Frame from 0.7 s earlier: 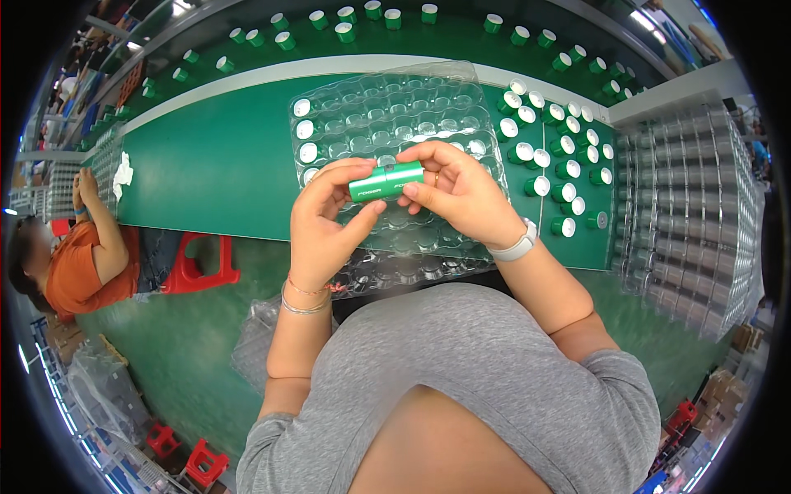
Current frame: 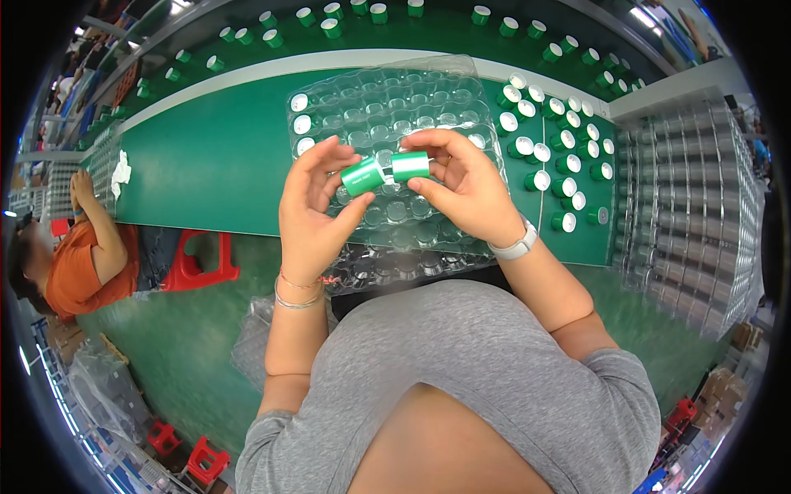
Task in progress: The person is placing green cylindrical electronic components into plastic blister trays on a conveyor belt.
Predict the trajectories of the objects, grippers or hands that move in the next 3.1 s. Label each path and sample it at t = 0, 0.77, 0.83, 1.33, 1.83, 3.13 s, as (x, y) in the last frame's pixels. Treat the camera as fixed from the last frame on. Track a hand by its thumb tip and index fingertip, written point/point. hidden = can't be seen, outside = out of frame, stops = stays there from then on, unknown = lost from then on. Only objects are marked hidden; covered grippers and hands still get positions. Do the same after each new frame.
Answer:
left hand: (370, 195)/(339, 138) (370, 200)/(347, 151) (367, 197)/(346, 151) (385, 200)/(366, 143) stops
right hand: (414, 183)/(410, 139) (421, 185)/(407, 145) (424, 180)/(409, 139) (418, 197)/(406, 157) (413, 201)/(398, 160) (410, 202)/(395, 160)

